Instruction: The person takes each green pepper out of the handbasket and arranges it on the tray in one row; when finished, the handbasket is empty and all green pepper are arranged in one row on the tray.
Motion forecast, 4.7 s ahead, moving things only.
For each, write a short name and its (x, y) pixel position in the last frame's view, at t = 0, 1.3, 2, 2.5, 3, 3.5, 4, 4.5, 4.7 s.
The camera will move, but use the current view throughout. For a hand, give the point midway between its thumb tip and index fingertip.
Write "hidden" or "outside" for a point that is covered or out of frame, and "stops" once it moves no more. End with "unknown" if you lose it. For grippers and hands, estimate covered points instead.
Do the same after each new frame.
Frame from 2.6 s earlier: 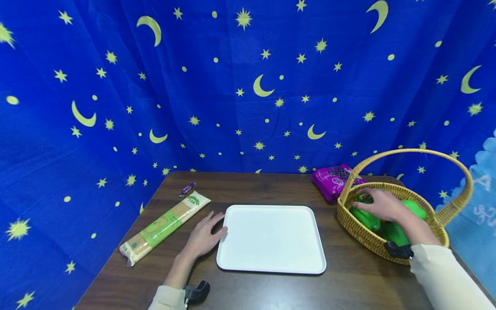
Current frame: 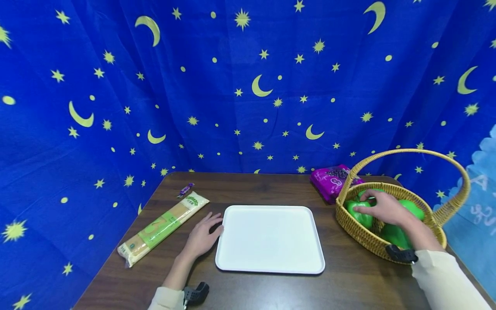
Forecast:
green bell pepper: (361, 214) (364, 213) (366, 211) (368, 208) (368, 209) (368, 211) (369, 209) (371, 206) (371, 205)
right hand: (356, 206) (356, 207) (357, 207) (360, 199) (360, 200) (360, 206) (361, 204) (364, 198) (364, 197)

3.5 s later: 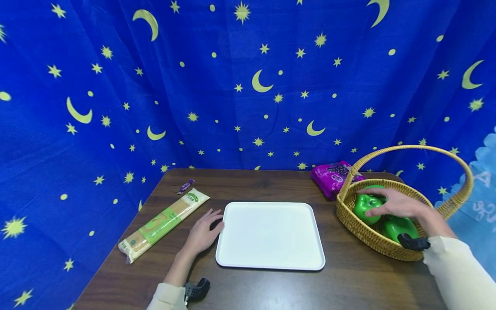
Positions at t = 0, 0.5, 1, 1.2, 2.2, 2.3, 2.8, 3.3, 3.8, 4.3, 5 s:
green bell pepper: (369, 208) (370, 206) (372, 203) (372, 202) (371, 201) (369, 201) (359, 203) (349, 206) (335, 208) (316, 209) (298, 211)
right hand: (361, 203) (362, 201) (365, 195) (365, 194) (364, 193) (362, 193) (351, 195) (342, 198) (327, 202) (307, 204) (289, 207)

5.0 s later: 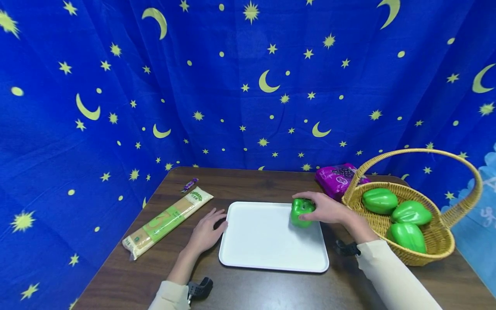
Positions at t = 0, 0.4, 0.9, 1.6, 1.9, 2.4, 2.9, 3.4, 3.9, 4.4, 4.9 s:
green bell pepper: (303, 212) (302, 212) (301, 212) (297, 212) (290, 210) (274, 203) (265, 201) (256, 200) (240, 199) stops
right hand: (293, 208) (294, 207) (302, 212) (298, 212) (290, 210) (275, 203) (267, 201) (258, 200) (241, 198) (240, 199) (247, 195)

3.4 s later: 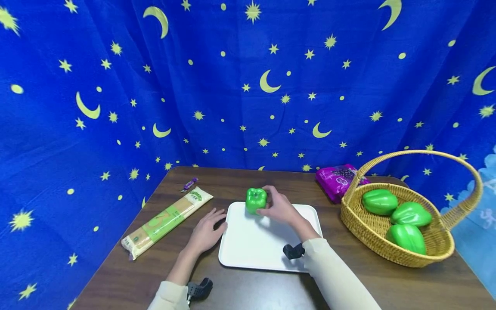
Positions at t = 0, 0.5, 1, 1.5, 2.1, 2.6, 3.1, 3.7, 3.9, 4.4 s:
green bell pepper: (257, 201) (240, 199) stops
right hand: (258, 200) (241, 198) (240, 199) (247, 196) (270, 193) (295, 196) (332, 194) (371, 185) (378, 178) (381, 180)

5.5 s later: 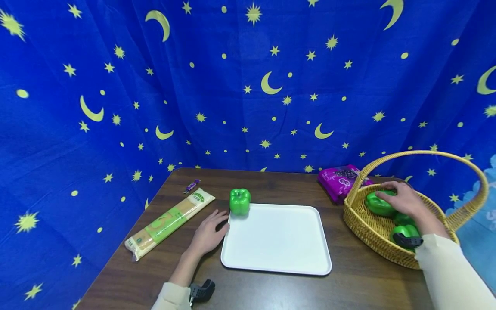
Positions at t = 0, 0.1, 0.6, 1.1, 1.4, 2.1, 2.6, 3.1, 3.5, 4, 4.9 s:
green bell pepper: (382, 203) (382, 203) (380, 204) (380, 203) (377, 206) (373, 209) (378, 205) (376, 206) (375, 207) (378, 206) (384, 202)
right hand: (377, 189) (376, 191) (375, 201) (376, 201) (371, 202) (370, 205) (368, 200) (364, 200) (361, 202) (363, 199) (369, 194)

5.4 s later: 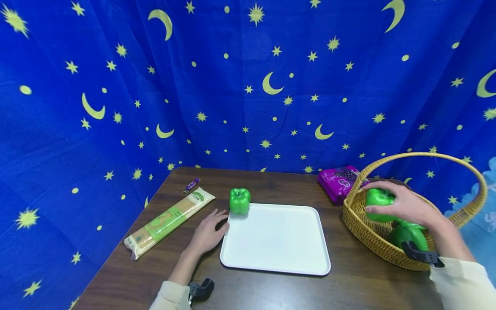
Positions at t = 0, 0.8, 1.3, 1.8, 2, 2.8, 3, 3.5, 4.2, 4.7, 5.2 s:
green bell pepper: (381, 204) (358, 209) (339, 208) (317, 213) (315, 215) (317, 218) (316, 218) (312, 217) (296, 208) (290, 206) (280, 203)
right hand: (364, 198) (341, 204) (323, 205) (305, 214) (303, 216) (310, 213) (315, 212) (313, 215) (298, 207) (292, 204) (282, 202)

